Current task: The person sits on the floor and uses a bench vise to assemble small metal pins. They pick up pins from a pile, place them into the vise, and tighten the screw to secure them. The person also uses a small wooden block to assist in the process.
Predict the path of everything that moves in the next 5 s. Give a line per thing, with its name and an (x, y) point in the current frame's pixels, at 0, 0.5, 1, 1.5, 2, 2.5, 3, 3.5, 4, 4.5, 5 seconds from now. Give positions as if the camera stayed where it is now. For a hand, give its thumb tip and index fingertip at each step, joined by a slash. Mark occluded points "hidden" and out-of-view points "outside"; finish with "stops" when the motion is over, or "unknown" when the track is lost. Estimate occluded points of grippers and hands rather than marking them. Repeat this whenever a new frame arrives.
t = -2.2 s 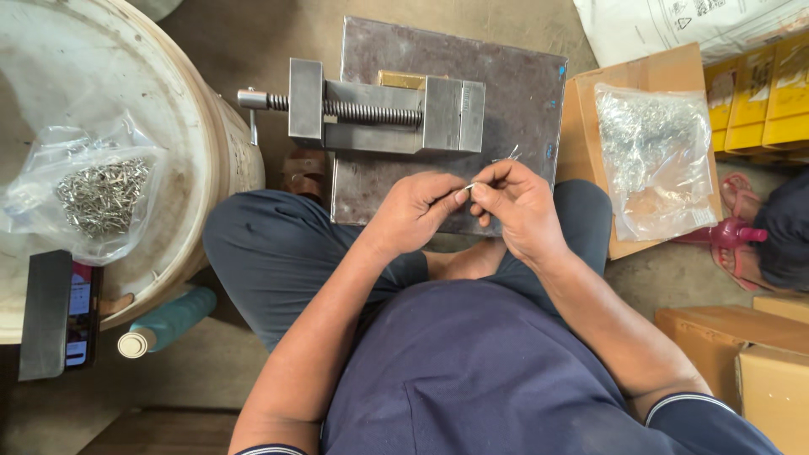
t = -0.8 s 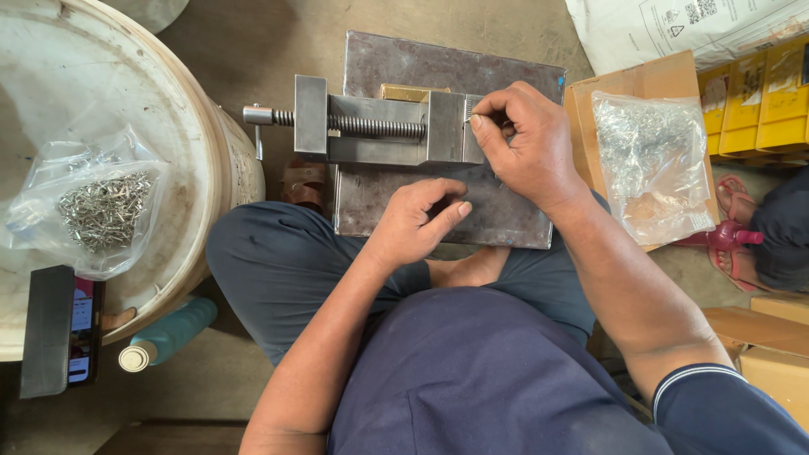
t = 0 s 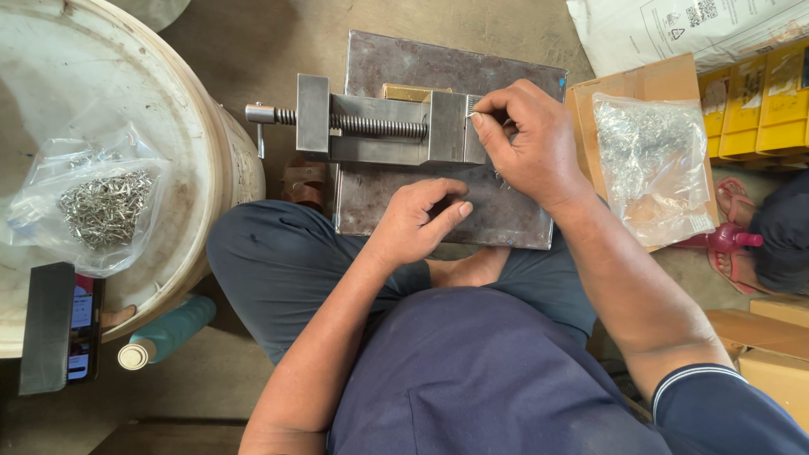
small metal pin: hidden hidden (502, 176) (499, 180) (468, 196) (477, 123) (467, 121) hidden hidden hidden hidden
small metal pin: hidden hidden hidden hidden hidden hidden hidden (507, 180) (507, 180) (465, 192) (484, 132)
right hand: (476, 116)/(481, 111) (492, 123)/(490, 112) (511, 186)/(513, 178) (502, 185)/(508, 184) (477, 192)/(472, 196) (489, 123)/(493, 119) (481, 119)/(483, 113) (532, 154)/(534, 147) (513, 173)/(518, 171) (470, 195)/(472, 192) (492, 135)/(496, 131)

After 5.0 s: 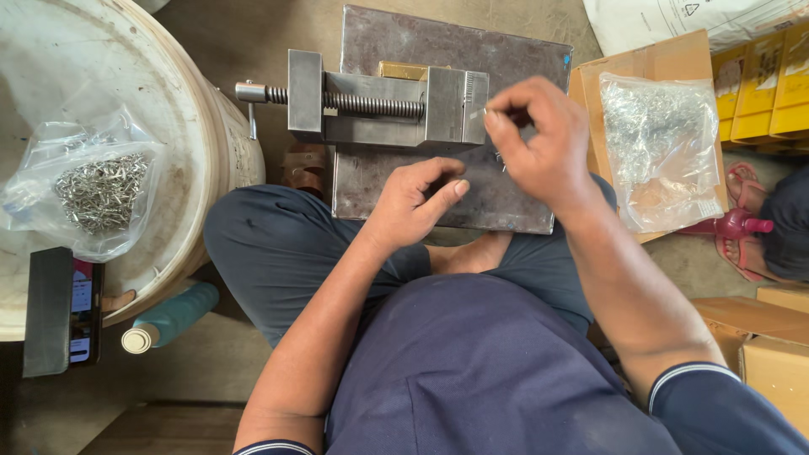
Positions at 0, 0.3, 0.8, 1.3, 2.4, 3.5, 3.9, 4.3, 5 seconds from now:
small metal pin: (484, 111) (473, 97) (473, 94) hidden hidden hidden hidden hidden hidden
small metal pin: hidden hidden hidden hidden hidden (510, 144) (510, 144) (510, 148) (464, 176)
left hand: (464, 187)/(462, 172) (465, 188)/(462, 177) (465, 188)/(462, 177) (462, 187)/(459, 175) (457, 185)/(453, 175) (456, 188)/(453, 176) (457, 188)/(453, 176) (461, 188)/(457, 174) (455, 179)/(456, 193)
right hand: (492, 113)/(496, 109) (482, 95)/(487, 90) (482, 93)/(486, 88) (510, 101)/(510, 91) (501, 166)/(502, 163) (513, 161)/(517, 154) (522, 160)/(523, 152) (511, 160)/(517, 159) (479, 174)/(472, 173)

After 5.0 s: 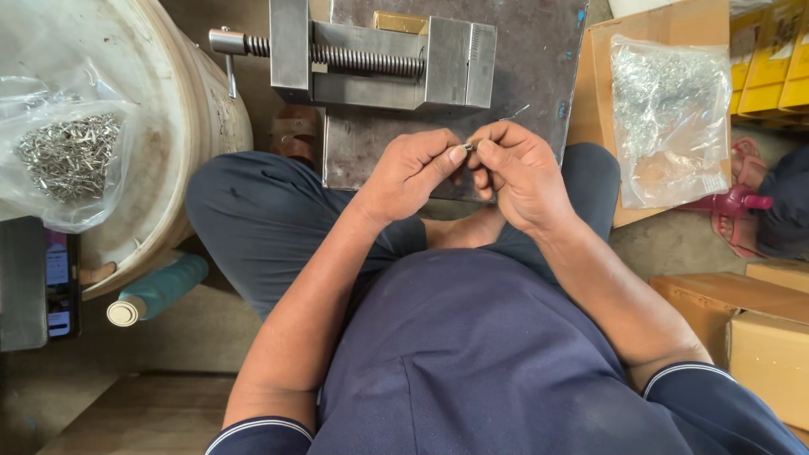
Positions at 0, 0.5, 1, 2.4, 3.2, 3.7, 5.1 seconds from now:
small metal pin: (469, 148) (460, 143) (459, 146) (482, 67) hidden hidden hidden
small metal pin: (468, 148) (457, 144) (455, 149) (461, 147) (481, 117) (479, 70) (474, 82)
left hand: (460, 151)/(460, 166) (452, 147)/(449, 173) (451, 149)/(448, 177) (456, 150)/(445, 178) (456, 152)/(453, 167) stops
right hand: (485, 146)/(478, 145) (465, 147)/(473, 141) (463, 152)/(470, 147) (486, 72)/(486, 58) (490, 116)/(497, 114) (487, 66)/(496, 67) (482, 87)/(483, 76)

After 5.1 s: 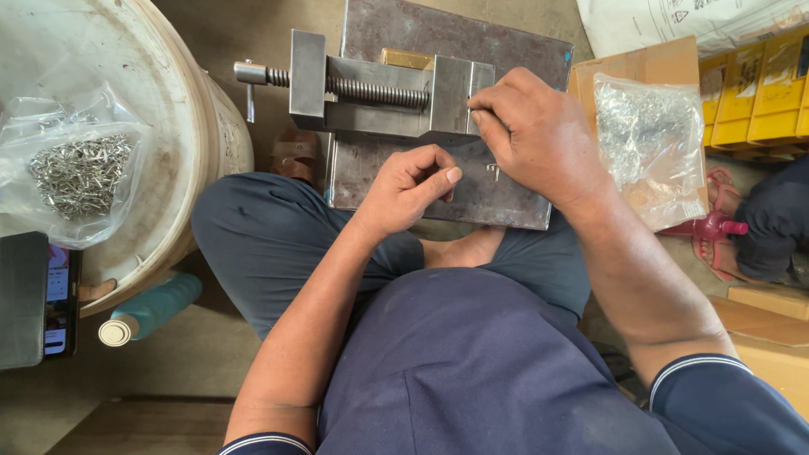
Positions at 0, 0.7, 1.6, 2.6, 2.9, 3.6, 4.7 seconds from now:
small metal pin: hidden (507, 145) (459, 176) hidden hidden hidden hidden
small metal pin: hidden (498, 148) (498, 148) (498, 148) (498, 148) (460, 176) (483, 111)
right hand: (479, 113)/(480, 103) (511, 148)/(515, 146) (466, 178)/(471, 173) (508, 113)/(508, 102) (512, 146)/(513, 138) (482, 168)/(478, 175) (494, 111)/(501, 107)

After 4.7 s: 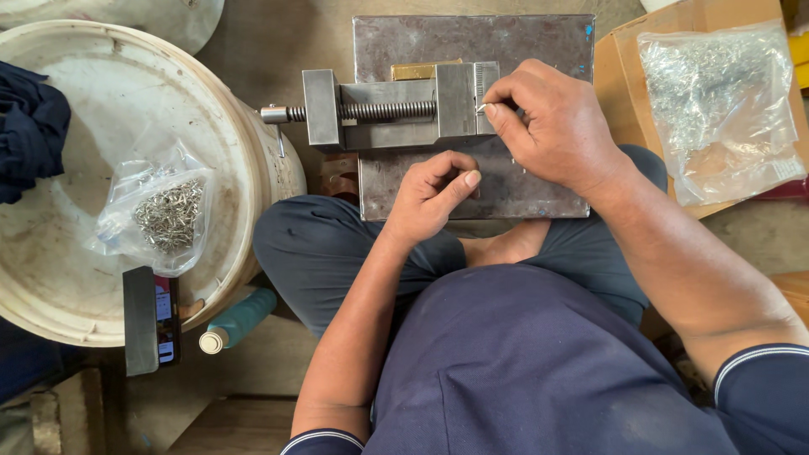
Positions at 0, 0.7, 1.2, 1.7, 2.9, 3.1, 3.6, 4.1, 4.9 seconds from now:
small metal pin: (515, 166) (515, 166) (509, 157) (514, 160) (479, 167) (474, 170) (473, 113) (471, 112) hidden
right hand: (489, 106)/(495, 100) (530, 148)/(531, 140) (509, 161)/(514, 155) (517, 158)/(515, 150) (492, 158)/(491, 166) (481, 173)/(480, 164) (480, 111)/(486, 105) (479, 112)/(481, 109) (484, 158)/(486, 152)

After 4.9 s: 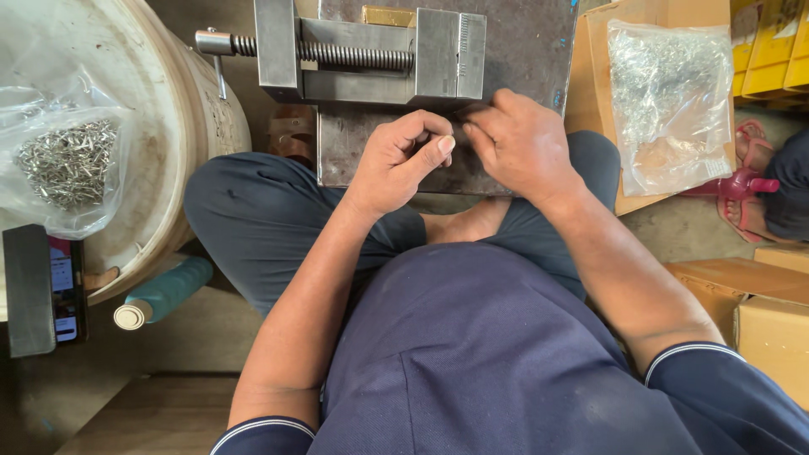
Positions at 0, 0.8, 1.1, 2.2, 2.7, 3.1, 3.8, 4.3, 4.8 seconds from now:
small metal pin: hidden (475, 136) (462, 146) (461, 88) hidden hidden hidden hidden hidden
small metal pin: (497, 141) (497, 141) (497, 141) (497, 141) (497, 141) (485, 139) (465, 142) (467, 78) hidden
left hand: (449, 144)/(450, 143) (453, 147)/(454, 124) (454, 145)/(453, 154) (455, 147)/(455, 146) (454, 150)/(454, 145) (458, 147)/(457, 142) (462, 151)/(465, 152) (464, 152)/(461, 145) (438, 149)/(432, 141)
right hand: (468, 126)/(471, 120) (486, 144)/(487, 139) (471, 146)/(469, 142) (474, 85)/(473, 77) (526, 131)/(527, 121) (492, 136)/(497, 132) (479, 135)/(485, 130) (482, 81)/(481, 74) (568, 86)/(571, 74)

